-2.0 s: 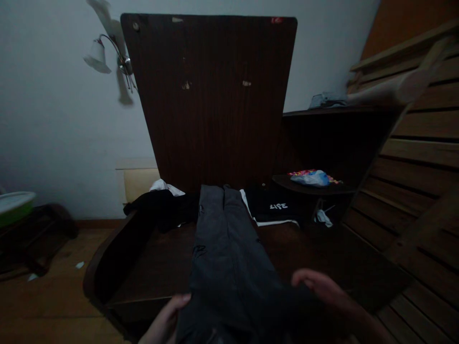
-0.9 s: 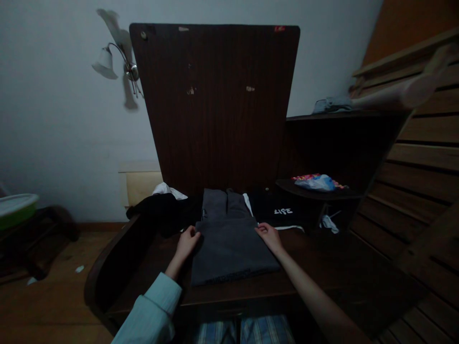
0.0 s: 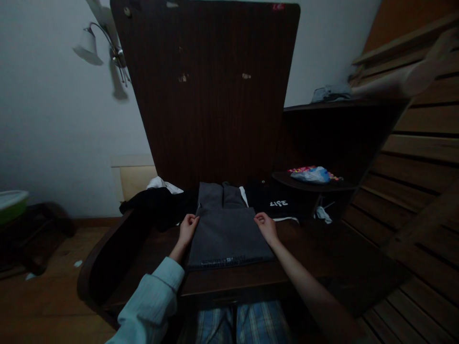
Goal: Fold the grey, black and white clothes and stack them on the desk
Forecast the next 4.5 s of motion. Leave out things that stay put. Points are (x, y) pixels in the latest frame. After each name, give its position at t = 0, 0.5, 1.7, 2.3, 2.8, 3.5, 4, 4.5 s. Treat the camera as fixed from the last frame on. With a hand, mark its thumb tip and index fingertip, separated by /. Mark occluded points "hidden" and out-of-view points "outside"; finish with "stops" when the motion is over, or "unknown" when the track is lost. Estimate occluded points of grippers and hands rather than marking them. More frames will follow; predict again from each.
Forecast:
grey T-shirt: (227, 227) (227, 227) (226, 227) (226, 228) (226, 227) (226, 245) (226, 246) (208, 254)
left hand: (199, 217)/(195, 219) (195, 224)/(195, 226) (194, 218)/(191, 222) (197, 215)/(190, 218) (195, 240)/(190, 230) (192, 293)/(192, 283) (188, 292)/(198, 283) (149, 270)/(145, 256)
right hand: (254, 218)/(256, 219) (258, 228)/(263, 234) (259, 235)/(262, 235) (258, 234)/(263, 235) (263, 247)/(263, 236) (270, 281)/(266, 264) (259, 279)/(259, 262) (252, 234)/(253, 230)

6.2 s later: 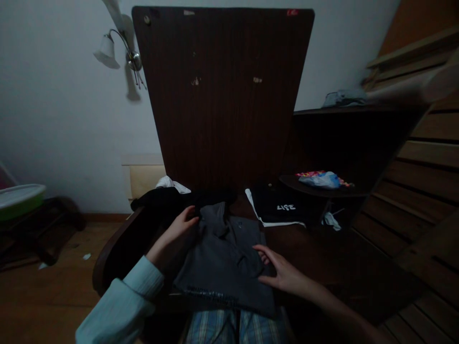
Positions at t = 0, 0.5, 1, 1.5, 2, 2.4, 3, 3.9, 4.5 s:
left hand: (201, 217)/(198, 207) (209, 213)/(215, 195) (187, 268)/(207, 259) (186, 251)/(194, 246) (180, 275)/(185, 264) (182, 280)/(182, 273) (178, 272)/(178, 273) unknown
right hand: (262, 278)/(252, 250) (266, 236)/(260, 225) (272, 296)/(254, 275) (274, 277)/(258, 268) (267, 289)/(251, 278) (267, 299)/(258, 283) (269, 303)/(263, 296) (257, 224)/(260, 225) (250, 215)/(253, 215)

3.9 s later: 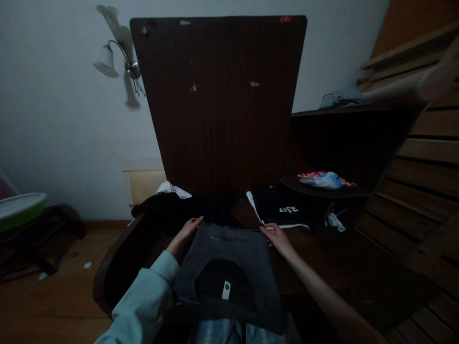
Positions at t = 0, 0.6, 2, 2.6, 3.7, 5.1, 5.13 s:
grey T-shirt: (228, 269) (227, 260) (227, 253) (228, 252) (228, 255) (233, 269) (233, 270)
right hand: (260, 228)/(263, 229) (252, 219)/(256, 219) (253, 221)/(255, 214) (252, 221)/(257, 219) (252, 243)/(253, 241) (267, 256)/(276, 265) (267, 261)/(277, 267)

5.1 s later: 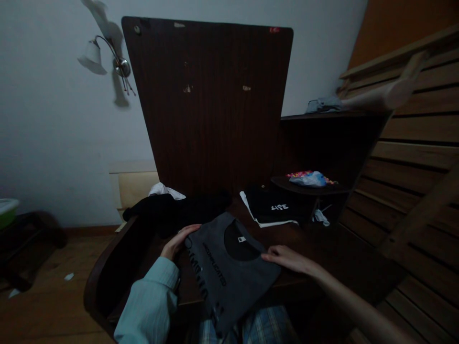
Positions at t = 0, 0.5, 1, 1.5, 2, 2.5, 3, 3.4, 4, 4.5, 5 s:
grey T-shirt: (229, 267) (236, 247) (243, 248) (244, 255) (274, 188) (269, 200) (268, 202) (272, 201) stops
black garment: (176, 208) (176, 208) (176, 208) (176, 208) (176, 208) (176, 208) (176, 208) (176, 208) (187, 205) stops
left hand: (200, 228)/(203, 226) (201, 235)/(203, 227) (212, 232)/(213, 227) (218, 236)/(217, 220) (248, 191)/(246, 177) (253, 209)/(251, 204) (220, 220)/(223, 214) (197, 221)/(196, 215) (201, 222)/(199, 219) unknown
right hand: (261, 257)/(270, 262) (260, 219)/(258, 210) (275, 244)/(279, 254) (267, 245)/(268, 240) (294, 181)/(301, 176) (277, 202)/(275, 195) (274, 202)/(273, 198) (270, 198)/(267, 194) (196, 256)/(196, 243) (182, 258)/(178, 263) unknown

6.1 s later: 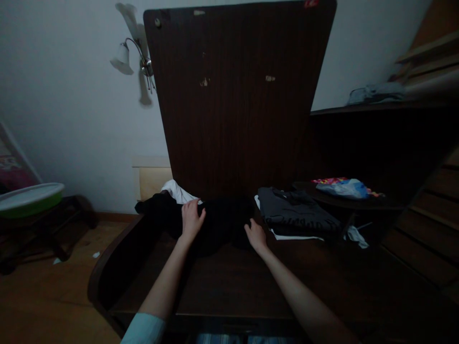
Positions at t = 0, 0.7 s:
left hand: (204, 210)/(201, 202) (209, 214)/(212, 213)
right hand: (247, 224)/(247, 222) (254, 216)/(255, 215)

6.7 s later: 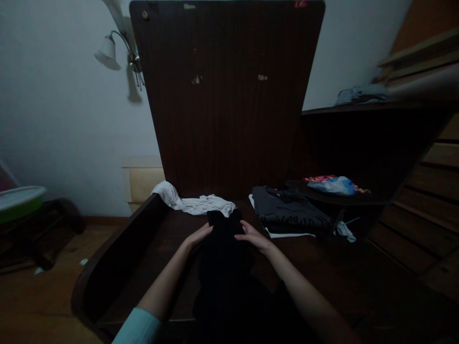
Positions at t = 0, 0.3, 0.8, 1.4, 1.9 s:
black garment: (228, 279) (234, 270) (228, 267) (225, 273) (223, 277)
left hand: (220, 226)/(223, 222) (223, 240)/(227, 234) (203, 210)/(203, 211) (201, 234)/(201, 233) (214, 232)/(215, 232)
right hand: (234, 238)/(233, 224) (249, 218)/(252, 206) (266, 206)/(264, 203) (295, 209)/(295, 207) (238, 233)/(238, 229)

